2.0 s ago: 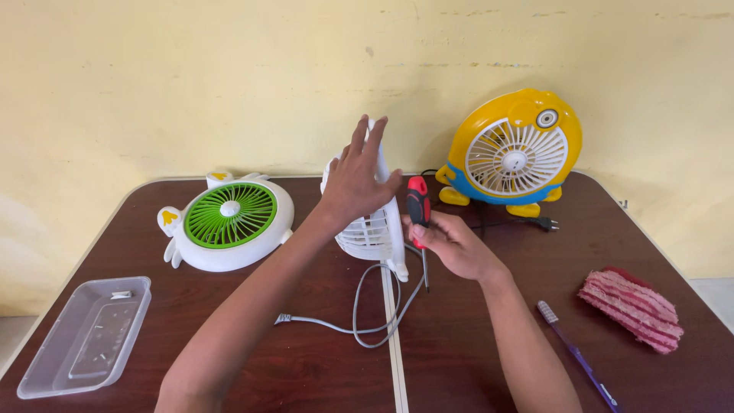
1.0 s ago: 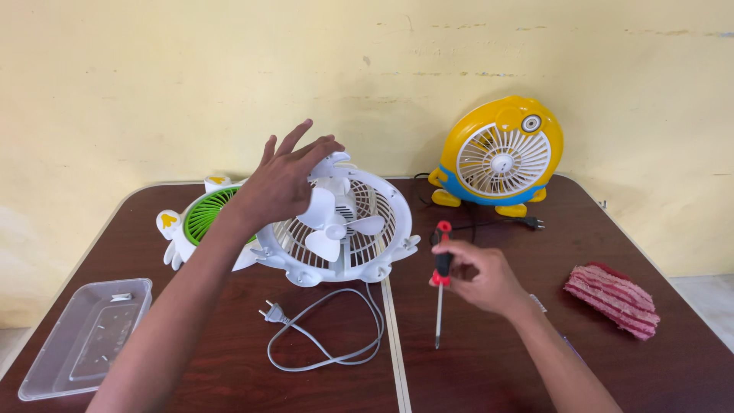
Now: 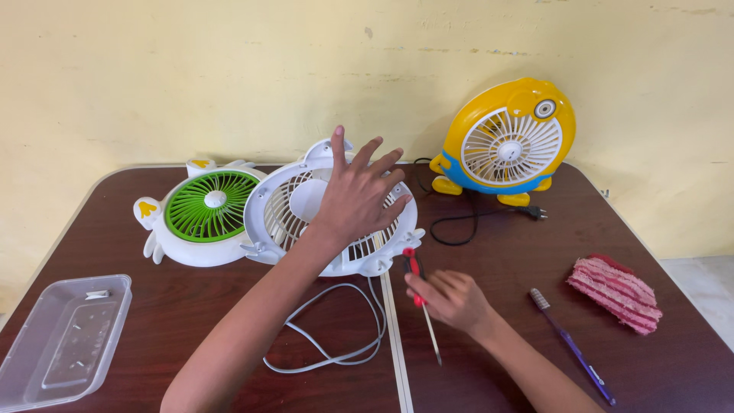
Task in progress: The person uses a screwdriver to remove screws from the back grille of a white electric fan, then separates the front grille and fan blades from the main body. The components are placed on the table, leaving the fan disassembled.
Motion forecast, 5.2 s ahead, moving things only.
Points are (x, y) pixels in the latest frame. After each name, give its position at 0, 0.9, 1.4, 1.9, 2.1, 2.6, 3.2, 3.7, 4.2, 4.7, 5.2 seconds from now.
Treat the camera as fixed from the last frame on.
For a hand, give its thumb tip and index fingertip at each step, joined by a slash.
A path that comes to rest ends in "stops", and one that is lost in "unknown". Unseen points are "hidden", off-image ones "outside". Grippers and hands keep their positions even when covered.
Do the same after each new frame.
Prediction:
white fan body with blades: (327, 213) (314, 218) (314, 211) (313, 211) (312, 211) (312, 212) (310, 214) (306, 221) stops
red and black screwdriver: (419, 294) (465, 228) (425, 178) (401, 186) (396, 185) (405, 185) (468, 190) (476, 210) (194, 252) (121, 286) (205, 276)
grey power cord with plug: (327, 336) (301, 357) (312, 344) stops
small metal screw: hidden hidden hidden hidden hidden (373, 196) (413, 212) (389, 249) (116, 321) hidden hidden
left hand: (405, 198)/(395, 178) (364, 226)/(358, 222) (369, 245)/(364, 195) (373, 251)/(367, 197) (373, 254)/(367, 200) (373, 255)/(367, 203) (379, 262)/(370, 203) (294, 289)/(274, 224) (95, 379)/(23, 329) (107, 389)/(33, 357) (148, 374)/(87, 334)
right hand: (408, 291)/(405, 271) (461, 242)/(461, 236) (420, 185)/(432, 172) (404, 182)/(416, 170) (397, 186)/(408, 173) (408, 179)/(419, 169) (482, 178)/(501, 163) (506, 186)/(532, 173) (203, 241)/(215, 217) (125, 280)/(142, 264) (213, 279)/(222, 258)

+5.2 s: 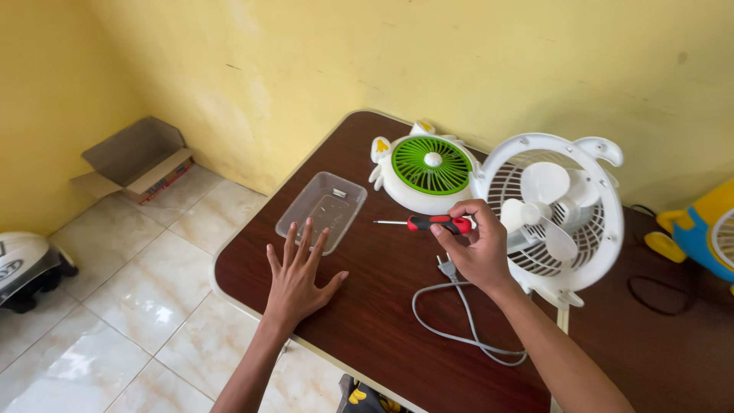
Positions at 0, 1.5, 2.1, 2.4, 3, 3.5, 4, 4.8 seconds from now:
white fan body with blades: (546, 216) (546, 216) (536, 220) (567, 214) (602, 204) (608, 202) stops
red and black screwdriver: (424, 223) (320, 235) stops
white fan cover with green grille: (430, 170) (430, 170) (430, 170) (430, 170) (430, 170) (422, 176) (423, 177) (450, 236)
grey power cord with plug: (464, 318) (464, 318) (464, 318) (464, 318) (464, 318) (497, 286) (561, 298) (606, 311)
left hand: (346, 275)/(325, 226) (438, 258)/(439, 203) (481, 211)/(469, 152) (492, 210)/(496, 155) (524, 205)/(533, 147) (430, 223)/(424, 183) (430, 222)/(425, 197) (454, 297)/(452, 262)
right hand: (436, 228)/(451, 215) (534, 263)/(570, 238) (601, 272)/(637, 226) (642, 248)/(672, 209) (638, 244)/(710, 211) (520, 310)/(514, 305) (601, 293)/(600, 289) (636, 321)/(658, 299)

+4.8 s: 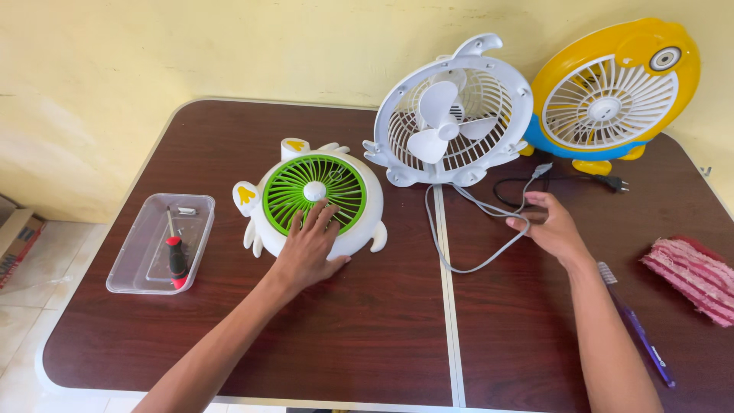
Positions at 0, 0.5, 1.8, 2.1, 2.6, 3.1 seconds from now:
white fan cover with green grille: (315, 203) (349, 259) (338, 266) (343, 262) (438, 248) (448, 255)
grey power cord with plug: (484, 220) (492, 210) (469, 206) stops
left hand: (346, 260)/(334, 227) (386, 328)/(376, 284) (315, 267)/(295, 235) (313, 271)/(285, 231) (381, 282)/(364, 241) (409, 264)/(413, 216)
right hand: (511, 219)/(525, 193) (516, 213)/(510, 210) (404, 293)/(409, 242) (422, 287)/(423, 251) (499, 227)/(501, 211) (492, 223)/(503, 203)

